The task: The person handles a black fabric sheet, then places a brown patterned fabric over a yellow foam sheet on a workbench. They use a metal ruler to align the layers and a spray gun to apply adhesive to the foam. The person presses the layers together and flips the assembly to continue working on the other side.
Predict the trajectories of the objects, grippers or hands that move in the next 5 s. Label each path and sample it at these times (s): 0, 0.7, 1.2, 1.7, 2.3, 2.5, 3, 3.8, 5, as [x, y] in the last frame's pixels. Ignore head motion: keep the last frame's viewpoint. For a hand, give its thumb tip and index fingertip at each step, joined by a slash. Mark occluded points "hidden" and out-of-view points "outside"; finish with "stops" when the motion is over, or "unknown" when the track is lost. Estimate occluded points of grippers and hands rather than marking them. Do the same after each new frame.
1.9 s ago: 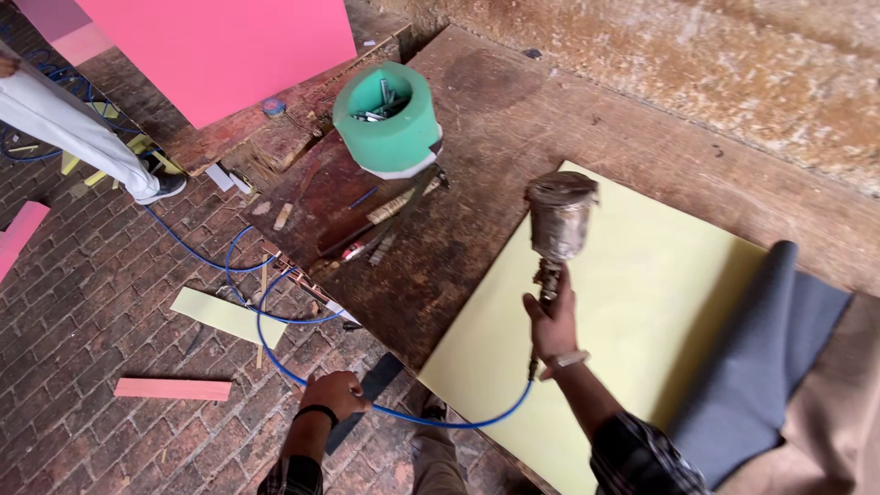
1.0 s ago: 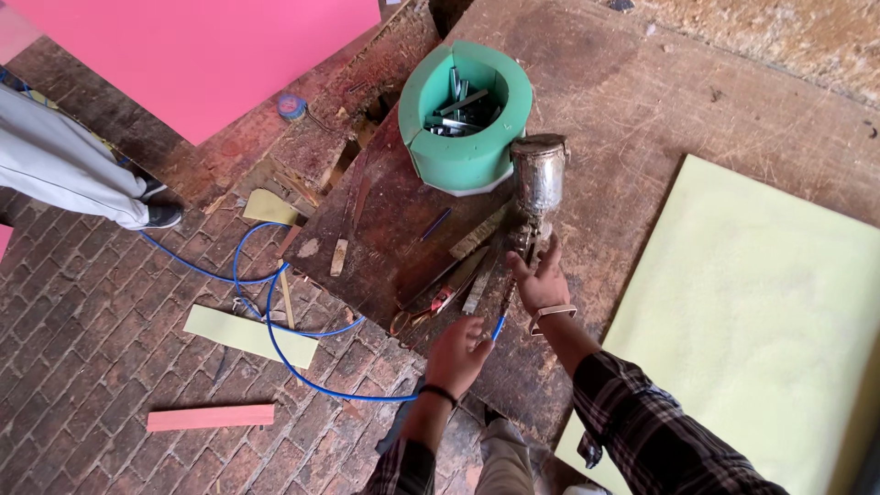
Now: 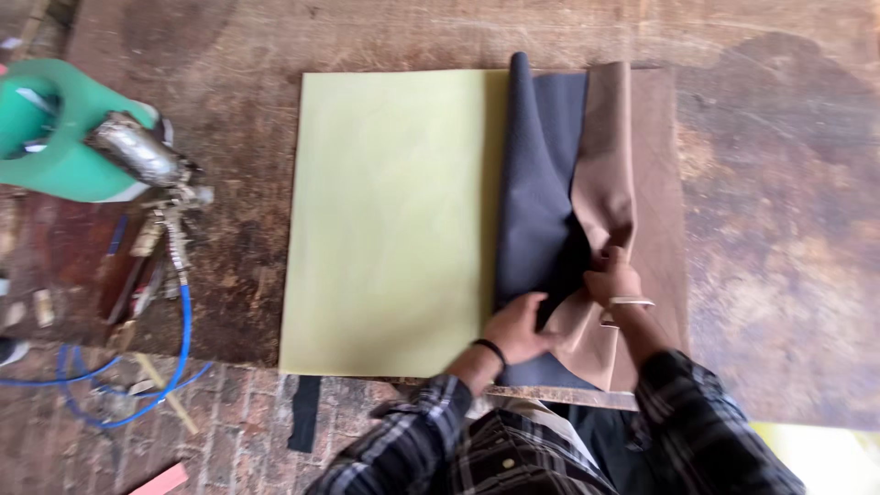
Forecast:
brown patterned fabric with dark backing: [588, 227] [579, 216] [519, 235] [517, 246] [571, 236] [562, 235] [576, 237] [565, 199] [567, 221]
left hand: [564, 335]/[544, 291] [452, 272]/[437, 266] [309, 346]/[298, 347] [343, 349]/[331, 346] [424, 259]/[415, 262] [419, 236]/[405, 221] [417, 219]/[398, 219] [434, 98]/[428, 61] [431, 91]/[410, 61]
right hand: [595, 272]/[610, 250] [602, 105]/[577, 96] [441, 137]/[436, 145] [414, 149]/[409, 154] [404, 211]/[388, 223] [401, 236]/[394, 243] [453, 196]/[456, 186] [396, 98]/[400, 74] [408, 218]/[409, 178]

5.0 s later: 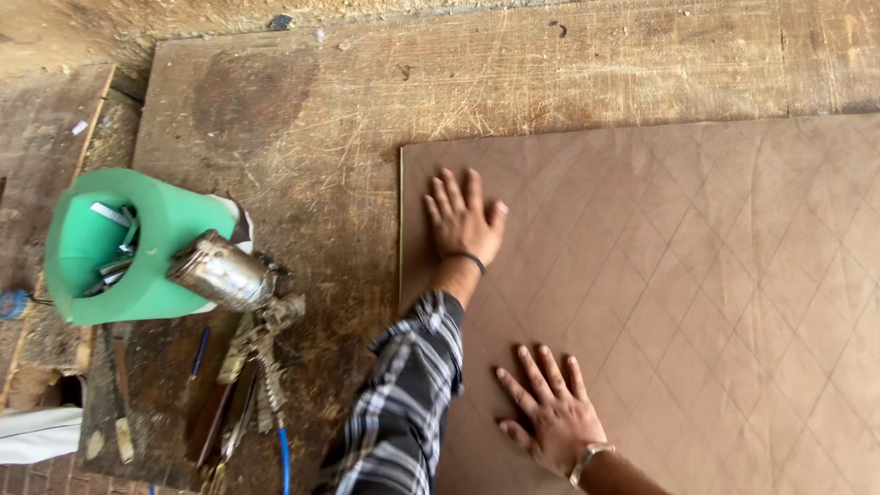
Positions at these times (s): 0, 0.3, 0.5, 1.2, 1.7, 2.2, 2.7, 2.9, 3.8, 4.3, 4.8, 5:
metal spray gun: [247, 296] [247, 296] [247, 296] [247, 296] [247, 296] [291, 306] [406, 300] [589, 357] outside outside outside outside
blue air hose: [285, 461] [285, 461] [285, 461] [285, 461] [285, 461] [285, 461] [262, 491] [293, 493] [667, 426] [694, 491] outside outside
brown patterned fabric with dark backing: [653, 309] [653, 309] [653, 309] [616, 305] [551, 357] [560, 377] [528, 386] stops
left hand: [504, 208]/[474, 170] [585, 394]/[582, 340] [584, 492]/[584, 436] outside [448, 493]/[450, 473] [280, 418]/[247, 416] [374, 439]/[361, 434] outside/[461, 481] outside outside outside outside
right hand: [501, 419]/[499, 363] outside/[511, 481] outside/[643, 487] outside outside [428, 492]/[441, 474] [364, 493]/[415, 431] [466, 451]/[527, 418] outside outside outside outside

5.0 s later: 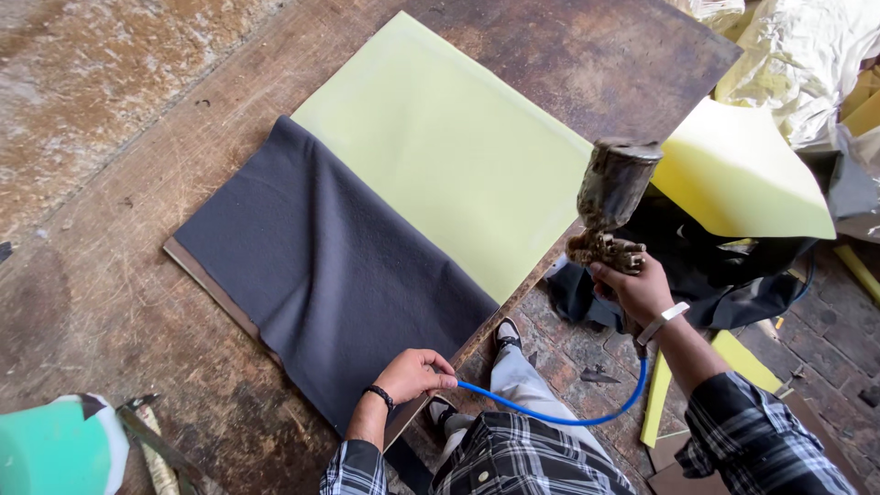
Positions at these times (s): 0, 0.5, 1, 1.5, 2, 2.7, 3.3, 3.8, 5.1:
metal spray gun: [612, 209] [533, 140] [564, 165] [599, 84] [593, 184] [191, 389] outside [96, 492] [96, 492]
blue air hose: [550, 419] [502, 372] [549, 378] [534, 331] [537, 398] outside outside outside outside
brown patterned fabric with dark backing: [327, 275] [327, 275] [327, 275] [327, 275] [327, 275] [327, 275] [327, 275] [328, 280] [382, 261]
left hand: [454, 380]/[451, 377] [408, 386]/[403, 374] [450, 383]/[442, 364] [451, 367]/[441, 358] [436, 393]/[432, 382] outside outside [260, 476]/[266, 465] [470, 256]/[450, 255]
right hand: [595, 265]/[598, 255] [520, 211]/[528, 186] [560, 226]/[571, 201] [566, 163]/[579, 136] [578, 234]/[591, 222] [247, 416]/[253, 380] outside/[174, 455] [337, 455]/[337, 411] [620, 171]/[621, 166]

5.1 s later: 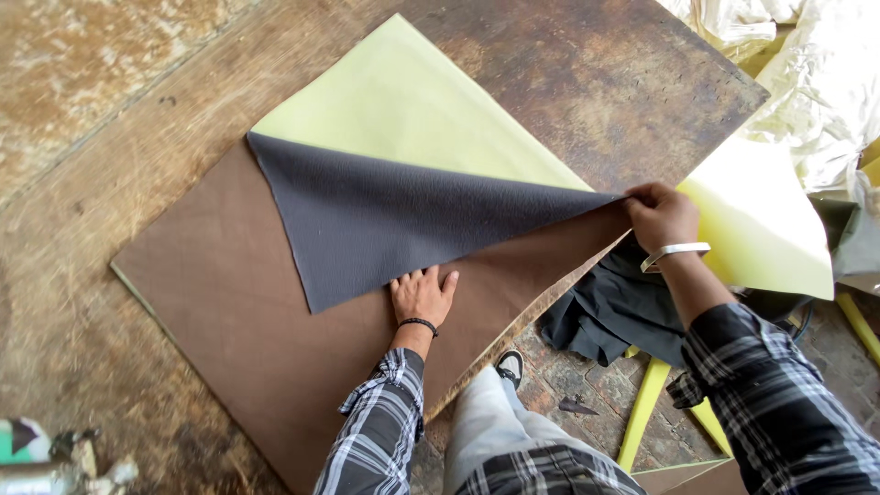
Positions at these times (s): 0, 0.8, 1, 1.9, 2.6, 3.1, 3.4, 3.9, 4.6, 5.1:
brown patterned fabric with dark backing: [364, 268] [373, 268] [375, 277] [345, 226] [370, 246] [370, 246] [370, 246] [370, 246] [382, 233] [351, 226]
large yellow foam sheet: [406, 110] [406, 110] [406, 110] [406, 110] [406, 110] hidden hidden hidden [509, 389] [498, 462]
left hand: [454, 276]/[435, 271] [531, 191]/[532, 158] [467, 228]/[452, 195] [383, 73]/[381, 62] [335, 98]/[309, 74] [369, 135]/[336, 113] [529, 283]/[506, 240] [477, 390]/[436, 354] [436, 435]/[413, 427] outside
right hand: [629, 200]/[631, 194] [492, 230]/[501, 196] [523, 185]/[544, 147] [346, 143]/[338, 114] [365, 74]/[382, 35] [525, 214]/[563, 176] [560, 246]/[595, 208] [546, 335]/[532, 276] [548, 325]/[537, 308] [605, 319]/[599, 313]

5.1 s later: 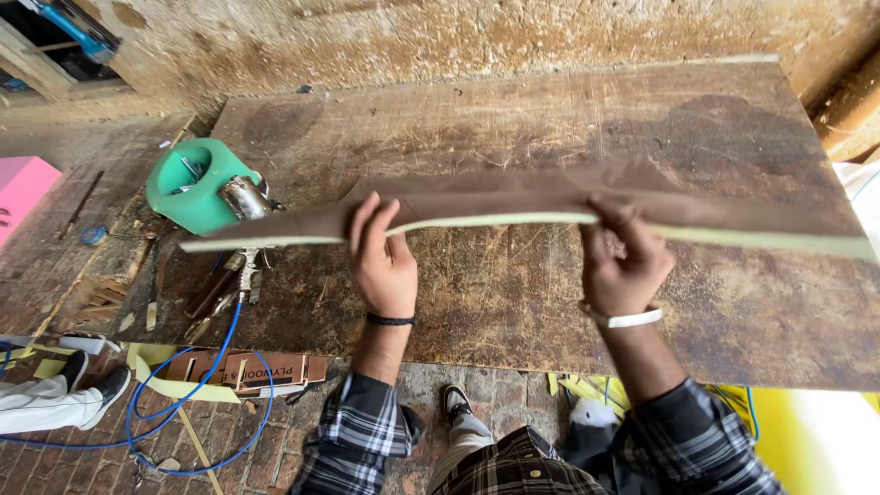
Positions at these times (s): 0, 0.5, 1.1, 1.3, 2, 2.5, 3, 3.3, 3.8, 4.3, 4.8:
metal spray gun: [247, 209] [247, 209] [247, 209] [247, 209] [247, 209] [247, 209] [247, 209] [247, 209] [268, 217] [317, 178] [365, 133]
blue air hose: [199, 385] [199, 385] [199, 385] [199, 385] [199, 385] [199, 385] [199, 385] [199, 385] [199, 385] [165, 361] [358, 306]
brown patterned fabric with dark backing: [502, 193] [407, 31] hidden hidden hidden hidden hidden hidden hidden hidden hidden
large yellow foam sheet: [502, 220] [462, 122] [462, 170] [465, 178] [477, 223] [481, 213] [480, 231] stops
left hand: [395, 223]/[390, 203] [370, 79]/[335, 16] [428, 232]/[414, 199] [423, 260]/[418, 221] [417, 313]/[416, 275] [414, 313]/[420, 302] [410, 349]/[414, 338] [399, 357]/[403, 344] [269, 269]/[248, 259] [295, 241]/[291, 235] [310, 306]/[309, 314]
right hand: [591, 209]/[590, 201] [514, 29]/outside [453, 250]/[467, 204] [459, 267]/[465, 224] [479, 317]/[488, 280] [499, 324]/[496, 304] [497, 346]/[492, 342] [486, 365]/[486, 354] [349, 298]/[350, 295] [281, 223]/[314, 203] [337, 169]/[352, 160]

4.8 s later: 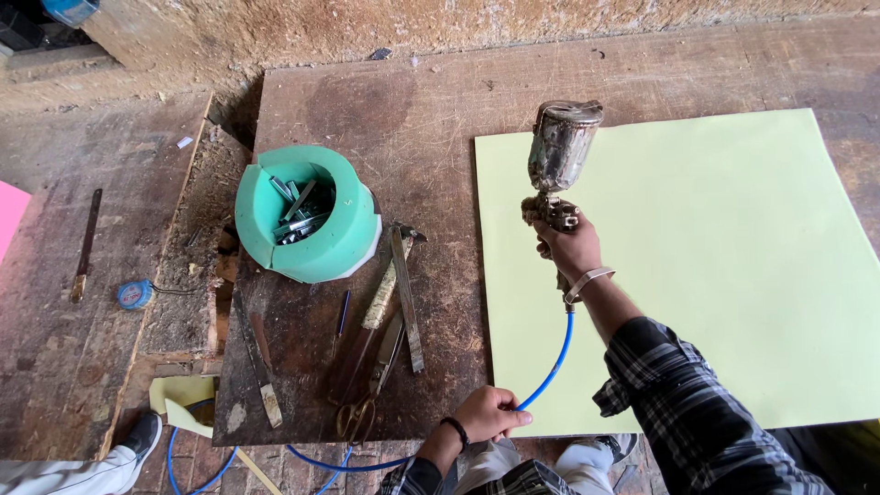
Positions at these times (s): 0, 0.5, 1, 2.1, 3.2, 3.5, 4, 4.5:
metal spray gun: [560, 168] [612, 120] [804, 114] outside [828, 486] [660, 451] [647, 330] [694, 398]
blue air hose: [543, 385] [554, 357] [677, 345] [787, 441] outside outside outside outside
left hand: [527, 416]/[519, 422] [524, 393]/[515, 408] [625, 382]/[612, 393] [703, 420]/[686, 419] outside outside outside outside
right hand: [538, 225]/[549, 207] [581, 176]/[593, 157] [761, 166]/[772, 156] outside outside outside/[648, 494] [617, 428]/[630, 390] [683, 475]/[686, 457]

